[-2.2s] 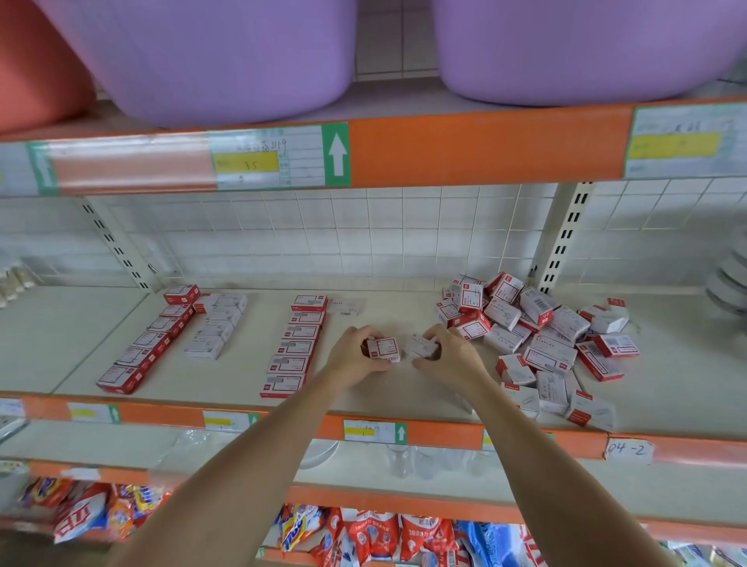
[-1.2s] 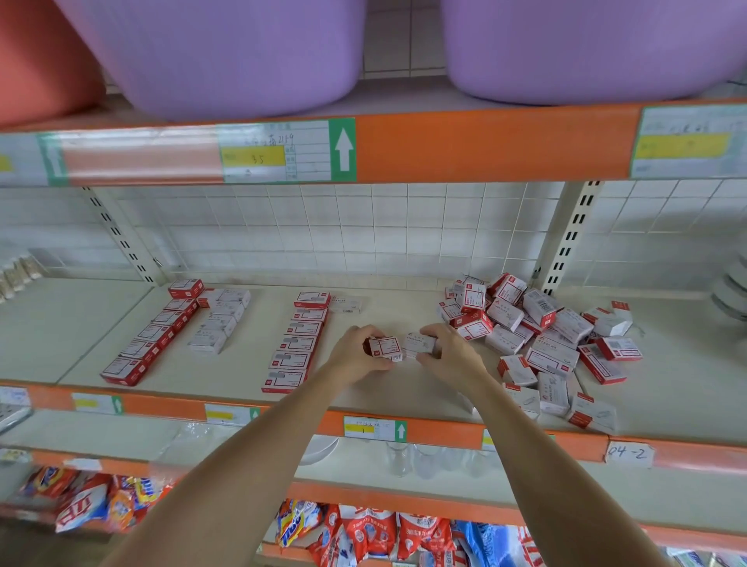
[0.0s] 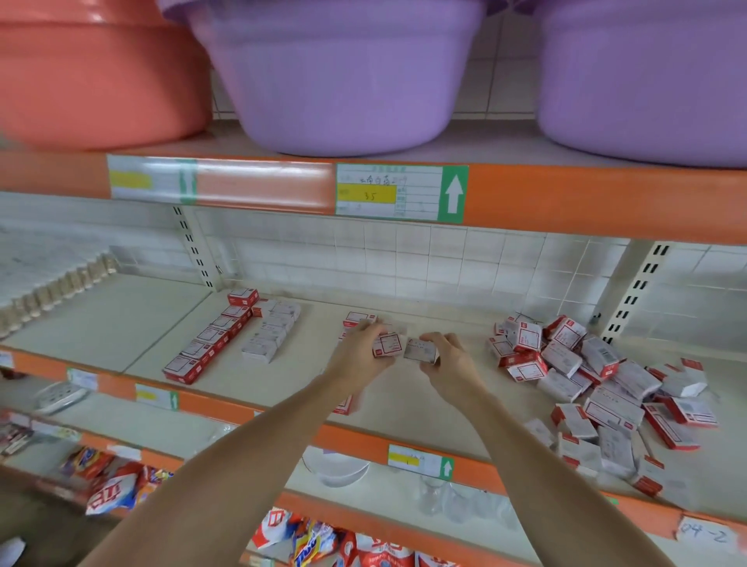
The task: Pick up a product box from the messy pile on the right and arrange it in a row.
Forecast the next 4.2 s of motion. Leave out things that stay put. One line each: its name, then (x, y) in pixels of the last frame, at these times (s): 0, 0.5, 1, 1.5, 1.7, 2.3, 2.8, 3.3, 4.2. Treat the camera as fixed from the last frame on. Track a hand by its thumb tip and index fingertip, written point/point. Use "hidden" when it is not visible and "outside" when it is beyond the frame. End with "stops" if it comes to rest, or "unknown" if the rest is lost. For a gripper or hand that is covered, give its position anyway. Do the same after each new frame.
small red and white box: (389, 345) (335, 339) (314, 338) (287, 325) (261, 317) (220, 322) (215, 323) (218, 320) (223, 329)
small white box: (421, 351) (370, 346) (353, 342) (327, 338) (293, 348) (246, 366) (251, 363) (247, 368) (247, 368)
left hand: (394, 359)/(387, 329) (344, 352)/(340, 326) (327, 348)/(321, 330) (305, 334)/(292, 323) (278, 327)/(267, 313) (242, 331)/(229, 323) (240, 335)/(226, 328) (241, 328)/(232, 315) (211, 324)/(219, 317)
right hand: (425, 363)/(422, 340) (380, 358)/(376, 335) (355, 354)/(360, 332) (328, 351)/(335, 329) (295, 360)/(300, 341) (240, 378)/(254, 357) (246, 372)/(259, 350) (221, 359)/(250, 324) (230, 348)/(248, 315)

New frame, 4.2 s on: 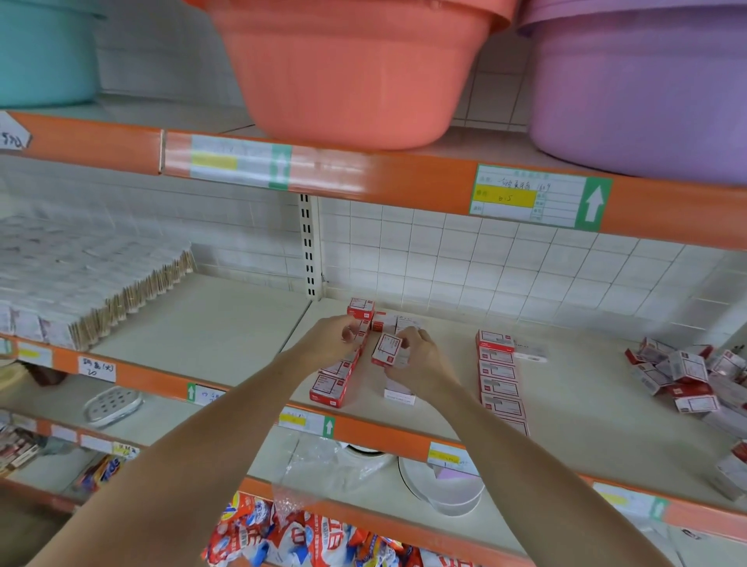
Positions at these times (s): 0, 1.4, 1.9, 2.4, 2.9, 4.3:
small red and white box: (388, 348) (355, 328) (357, 317) stops
left hand: (356, 341)/(359, 332) (344, 323)/(341, 320) (341, 317)/(338, 311) (372, 316)/(368, 303) (514, 352)/(508, 332) (700, 409)/(683, 387)
right hand: (385, 368)/(395, 333) (352, 339)/(358, 320) (364, 325)/(365, 318) (386, 324)/(391, 310) (527, 357)/(540, 336) (737, 427)/(744, 409)

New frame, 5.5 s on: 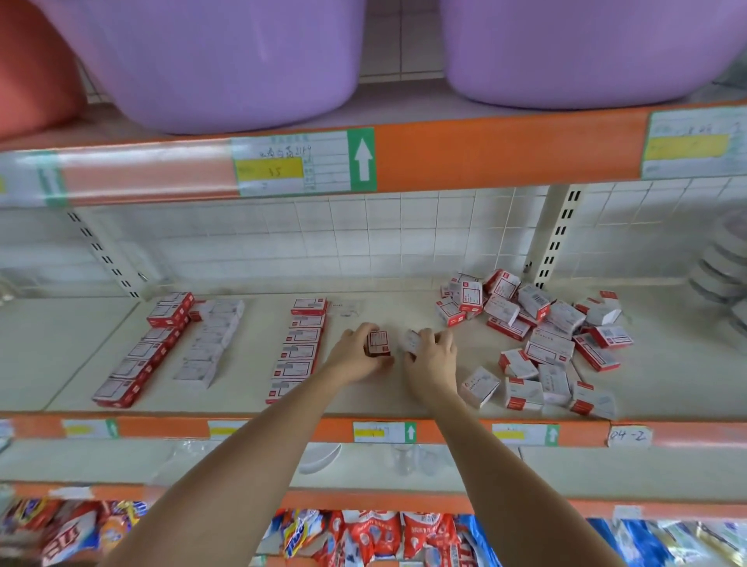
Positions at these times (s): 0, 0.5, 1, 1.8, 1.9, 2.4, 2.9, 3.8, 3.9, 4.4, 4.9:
small red and white box: (378, 343) (369, 345) (366, 343) (330, 325) (310, 326) (223, 333) (195, 334) (181, 347) (180, 348) (166, 348) (177, 350)
small white box: (413, 343) (412, 345) (409, 347) (361, 321) (339, 323) (259, 329) (223, 378) (197, 395) (191, 393) (179, 389) (183, 393)
left hand: (392, 359)/(378, 328) (381, 367)/(375, 333) (375, 362)/(371, 331) (342, 345)/(329, 308) (324, 342)/(308, 306) (238, 350)/(220, 321) (207, 351)/(192, 323) (198, 368)/(187, 341) (195, 367)/(185, 340) (183, 366)/(166, 346) (183, 375)/(185, 334)
right hand: (407, 351)/(421, 338) (407, 360)/(411, 336) (407, 361)/(407, 338) (357, 333)/(360, 303) (335, 334)/(337, 306) (243, 343)/(263, 319) (198, 383)/(230, 363) (200, 400)/(202, 387) (191, 405)/(198, 393) (173, 397)/(172, 378) (198, 363)/(199, 346)

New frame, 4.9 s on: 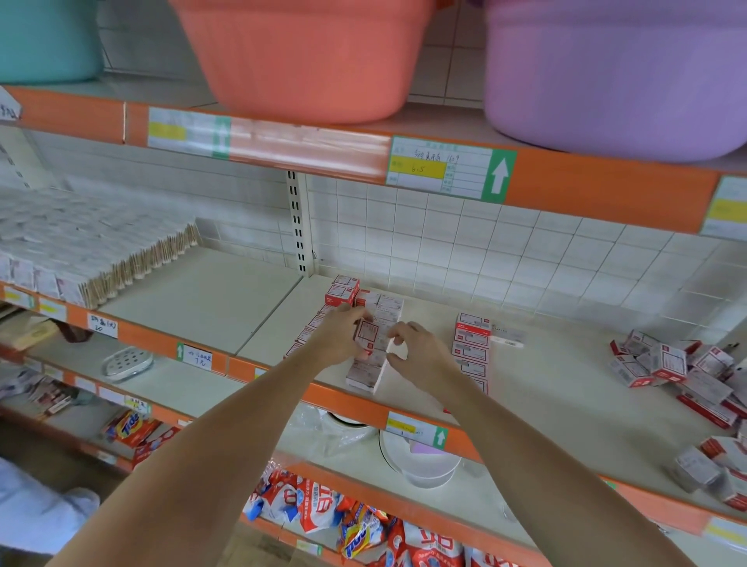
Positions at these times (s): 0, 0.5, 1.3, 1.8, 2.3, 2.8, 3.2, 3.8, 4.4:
small red and white box: (366, 334) (377, 338) (375, 341) (368, 342) (344, 317) (331, 306) stops
left hand: (366, 359)/(371, 321) (368, 355)/(370, 315) (337, 330)/(343, 320) (340, 318)/(345, 315) (338, 332)/(340, 311) (325, 315)/(328, 293) (324, 310)/(329, 300) (388, 313)/(388, 291) (547, 362)/(541, 339)
right hand: (388, 353)/(388, 336) (371, 354)/(385, 321) (363, 353)/(371, 329) (360, 351)/(373, 319) (338, 329)/(345, 303) (346, 312)/(350, 308) (346, 313)/(351, 310) (397, 325)/(409, 300) (568, 381)/(586, 357)

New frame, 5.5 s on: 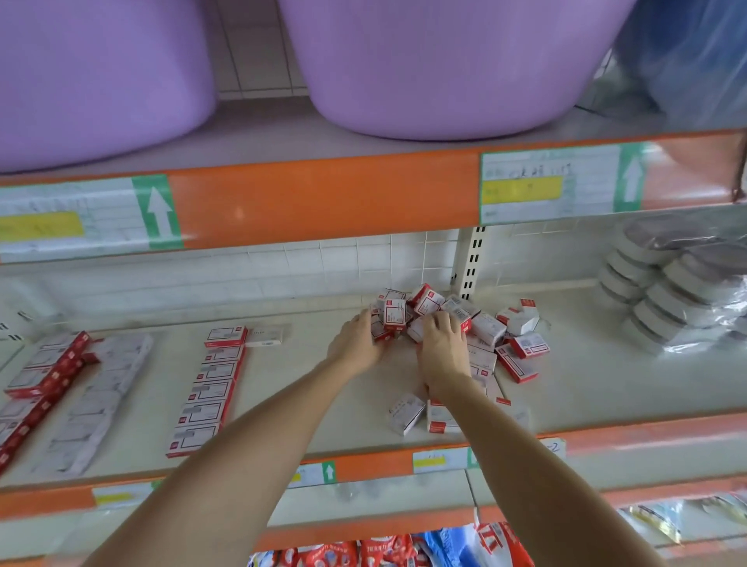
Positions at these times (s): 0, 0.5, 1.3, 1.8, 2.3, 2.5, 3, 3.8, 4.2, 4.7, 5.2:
small red and white box: (378, 327) (367, 342) (309, 386) (303, 386) (307, 388) (306, 391) (302, 388) (292, 383) (207, 375) (78, 394) (33, 390)
small white box: (418, 329) (412, 341) (348, 374) (344, 380) (344, 378) (344, 379) (343, 382) (339, 379) (254, 366) (134, 380) (84, 380)
left hand: (391, 339)/(374, 318) (374, 348)/(358, 329) (321, 401)/(305, 376) (317, 396)/(306, 373) (298, 404)/(310, 370) (298, 404)/(312, 370) (321, 411)/(293, 378) (302, 401)/(290, 368) (208, 392)/(205, 357) (81, 412)/(72, 378) (32, 400)/(28, 374)
right hand: (427, 348)/(427, 319) (414, 354)/(419, 330) (351, 385)/(357, 359) (351, 397)/(345, 368) (341, 394)/(348, 366) (341, 392)/(348, 366) (342, 397)/(346, 368) (338, 398)/(340, 368) (253, 384)/(255, 357) (129, 398)/(138, 367) (78, 395)/(94, 364)

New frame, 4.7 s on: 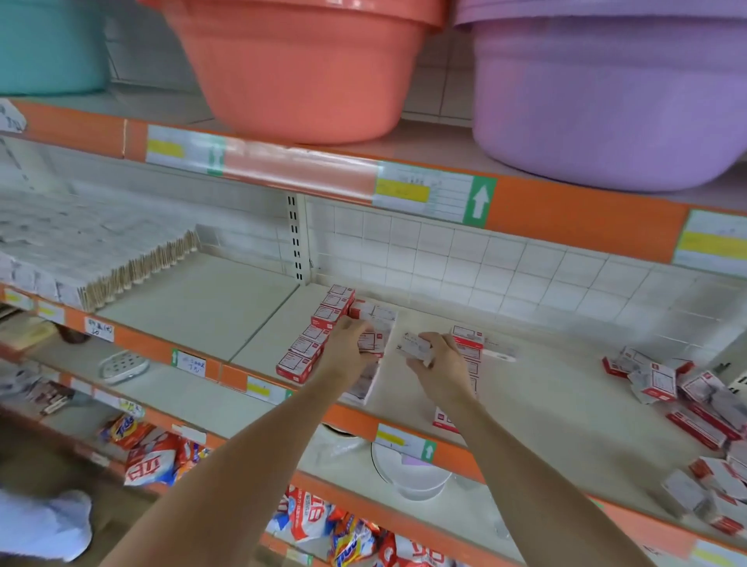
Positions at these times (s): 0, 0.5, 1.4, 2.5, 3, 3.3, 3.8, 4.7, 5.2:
small red and white box: (372, 341) (338, 325) (322, 329) (315, 327) stops
small white box: (416, 347) (374, 331) (348, 333) (371, 324) (376, 320) (381, 307) (383, 301) (387, 306) (390, 309)
left hand: (375, 357)/(373, 327) (337, 332)/(337, 312) (314, 336)/(322, 315) (363, 330)/(368, 312) (366, 327)/(371, 311) (366, 309)/(369, 292) (366, 307)/(370, 290) (418, 329)/(419, 305) (546, 377)/(539, 352)
right hand: (412, 361)/(419, 338) (373, 342)/(384, 322) (349, 345)/(357, 321) (379, 342)/(388, 318) (382, 332)/(388, 313) (390, 318)/(399, 303) (395, 316)/(399, 300) (434, 335)/(444, 310) (568, 399)/(588, 378)

